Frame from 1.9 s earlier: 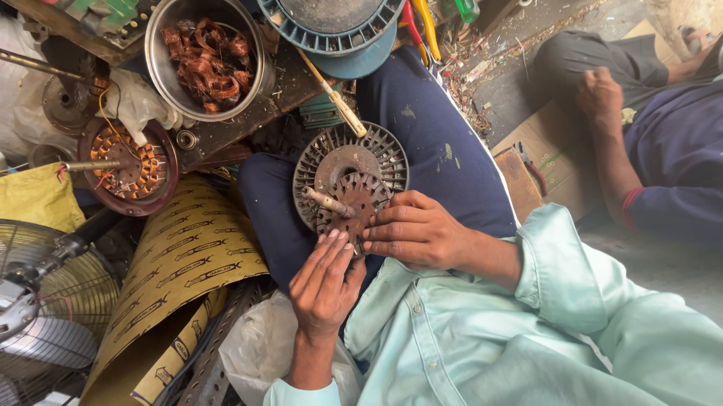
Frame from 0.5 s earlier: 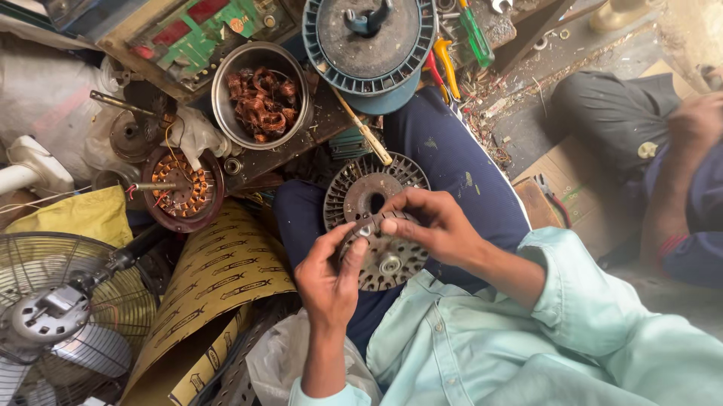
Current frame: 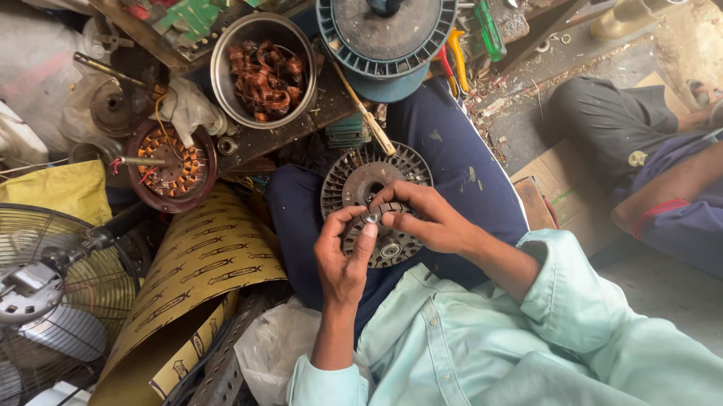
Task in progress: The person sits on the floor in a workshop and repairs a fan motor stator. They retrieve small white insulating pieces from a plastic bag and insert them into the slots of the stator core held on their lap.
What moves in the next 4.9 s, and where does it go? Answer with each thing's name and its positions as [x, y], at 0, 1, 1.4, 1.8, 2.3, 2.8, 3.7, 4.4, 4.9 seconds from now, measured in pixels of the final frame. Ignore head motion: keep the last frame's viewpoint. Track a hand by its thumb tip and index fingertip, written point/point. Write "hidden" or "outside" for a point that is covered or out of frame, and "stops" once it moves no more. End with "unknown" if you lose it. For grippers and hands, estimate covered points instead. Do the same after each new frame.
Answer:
slotted metal stator core with shaft: [384, 235] [381, 234] [381, 234] [381, 238] [381, 239] [389, 241] [379, 239] [375, 222] [373, 232]
small white insulating piece: [371, 219] [367, 221] [365, 219] [363, 226] [360, 235] hidden hidden [359, 208] [373, 232]
left hand: [369, 228]/[365, 212] [372, 227]/[362, 210] [367, 224]/[364, 211] [370, 233]/[365, 219] [359, 242]/[360, 226] [366, 248]/[359, 232] [358, 238]/[350, 223] [358, 223]/[346, 204] [372, 240]/[358, 226]
right hand: [385, 219]/[377, 211] [381, 233]/[378, 206] [382, 236]/[383, 207] [381, 242]/[381, 214] [379, 249]/[377, 220] [383, 254]/[379, 228] [377, 239]/[377, 210] [369, 214]/[358, 197] [385, 243]/[377, 222]

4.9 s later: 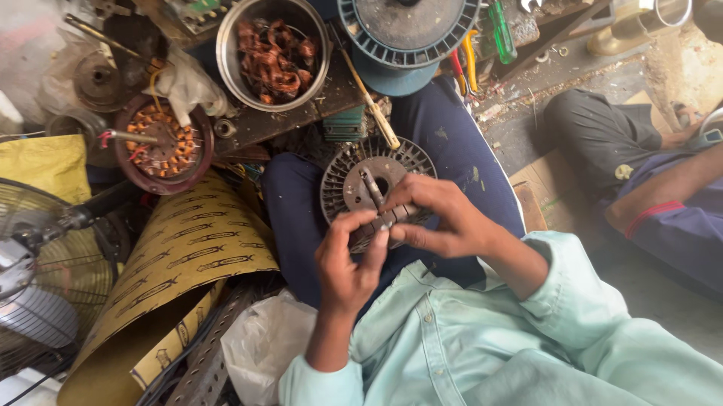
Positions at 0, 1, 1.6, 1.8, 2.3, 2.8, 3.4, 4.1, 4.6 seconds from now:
slotted metal stator core with shaft: [384, 223] [406, 278] [400, 265] [399, 260] [388, 207] [375, 199] [374, 205] [375, 206] [380, 204]
small white insulating piece: [384, 223] [407, 283] [399, 264] [398, 259] [387, 187] hidden hidden hidden hidden
left hand: [382, 231]/[369, 216] [403, 284]/[393, 274] [392, 272]/[379, 259] [391, 268]/[378, 255] [381, 212]/[366, 185] [353, 200]/[343, 172] [332, 167]/[351, 171] [336, 164]/[354, 175] [357, 169]/[365, 168]
right hand: [397, 235]/[390, 213] [413, 295]/[404, 272] [407, 272]/[398, 254] [401, 272]/[396, 249] [394, 206]/[391, 179] [391, 187]/[383, 150] [371, 179]/[361, 167] [372, 164]/[362, 170] [388, 172]/[386, 173]

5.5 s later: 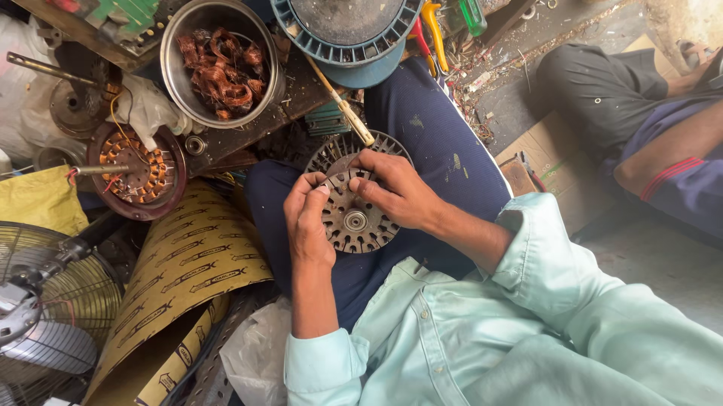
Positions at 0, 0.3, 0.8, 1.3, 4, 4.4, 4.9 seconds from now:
slotted metal stator core with shaft: [356, 211] [356, 211] [356, 212] [355, 215] [354, 172] [370, 196] [376, 213]
left hand: [322, 188]/[330, 181] [319, 184]/[327, 182] [320, 183]/[330, 181] [310, 192]/[323, 193] [333, 151]/[334, 147] [339, 168]/[340, 162] [346, 178]/[352, 172]
right hand: [355, 183]/[354, 172] [354, 185]/[353, 171] [354, 184]/[355, 168] [347, 191]/[341, 176] [355, 202]/[349, 188] [362, 202]/[357, 188] [367, 206]/[360, 194]

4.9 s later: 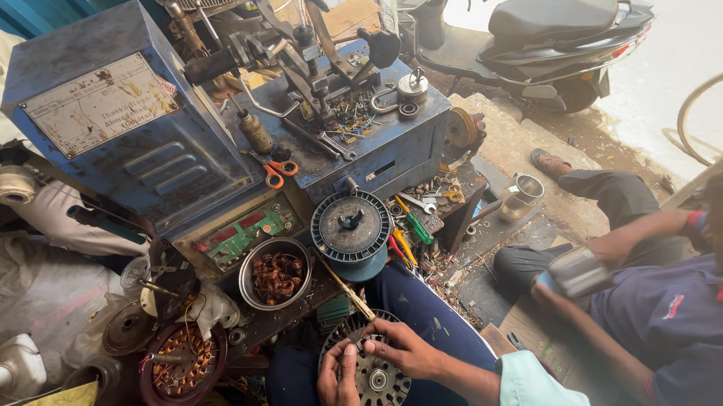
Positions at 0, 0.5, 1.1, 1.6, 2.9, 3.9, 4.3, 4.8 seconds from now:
slotted metal stator core with shaft: [377, 372] [377, 373] [369, 386] [335, 355] stops
left hand: [350, 348]/[353, 345] [354, 346]/[357, 342] outside outside outside outside outside outside
right hand: [366, 344]/[361, 343] [365, 343]/[360, 340] [363, 350]/[355, 336] outside outside/[366, 400] outside outside outside

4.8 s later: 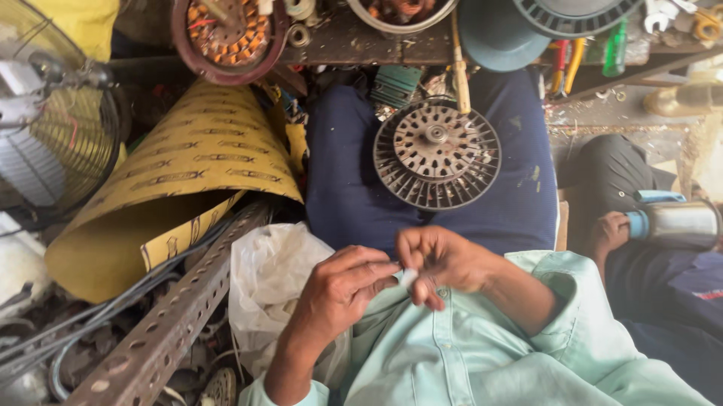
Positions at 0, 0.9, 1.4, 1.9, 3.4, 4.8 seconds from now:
small white insulating piece: hidden [403, 266] [411, 261] [412, 265] [424, 263] hidden
left hand: [391, 286]/[396, 268] [398, 272]/[396, 264] [410, 268]/[407, 259] [413, 272]/[410, 264] [415, 264]/[421, 252] [357, 237]/[350, 233]
right hand: [410, 289]/[409, 266] [417, 276]/[415, 263] [493, 151]/[478, 126] [476, 143]/[464, 131] [435, 283]/[437, 267] [439, 268]/[436, 261]

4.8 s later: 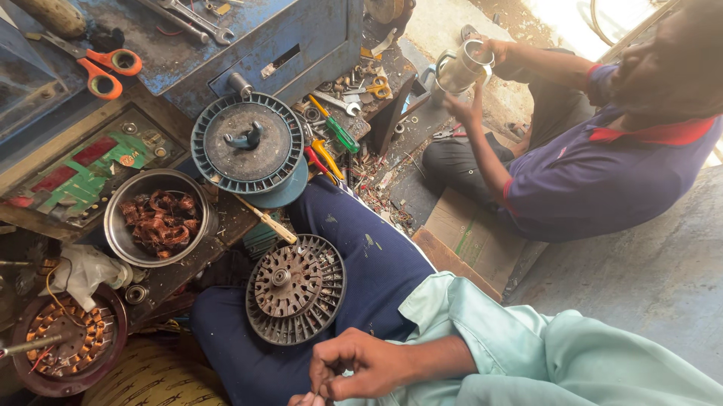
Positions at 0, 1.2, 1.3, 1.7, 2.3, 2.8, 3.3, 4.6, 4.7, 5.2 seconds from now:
small white insulating piece: hidden hidden hidden hidden [322, 405] [310, 392] [314, 392] [319, 385] [319, 385] [316, 380]
left hand: [311, 387]/[304, 389] [330, 362]/[326, 362] [329, 358]/[325, 356] [328, 353]/[323, 351] [314, 404]/[308, 399] [320, 403]/[308, 404] [321, 403]/[312, 399] [324, 392]/[316, 393] [324, 391]/[315, 391] [321, 391]/[313, 386]
right hand: [328, 391]/[322, 388] [329, 370]/[328, 362] [328, 359]/[328, 359] [336, 351]/[335, 357] outside/[328, 405] [327, 390]/[326, 388] [329, 396]/[329, 389] [333, 388]/[325, 385] stops

